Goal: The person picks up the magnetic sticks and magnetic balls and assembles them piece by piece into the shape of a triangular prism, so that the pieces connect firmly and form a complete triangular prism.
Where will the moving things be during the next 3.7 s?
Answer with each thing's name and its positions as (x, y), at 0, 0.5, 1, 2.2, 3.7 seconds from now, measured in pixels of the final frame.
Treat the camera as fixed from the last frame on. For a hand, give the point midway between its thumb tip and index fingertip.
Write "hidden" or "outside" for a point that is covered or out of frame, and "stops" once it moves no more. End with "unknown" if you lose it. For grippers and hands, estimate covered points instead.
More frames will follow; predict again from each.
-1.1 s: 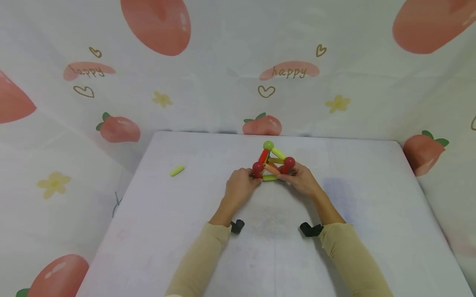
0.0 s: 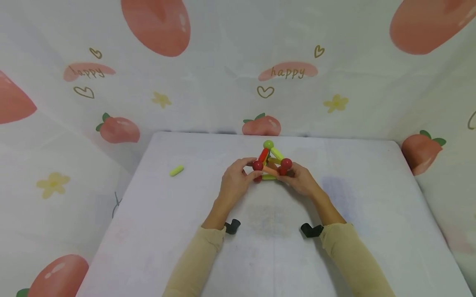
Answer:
yellow-green magnetic stick: (176, 171) (177, 170) (178, 170) (250, 154) (272, 165)
left hand: (256, 166) (196, 156) (170, 169) (245, 155) (268, 166)

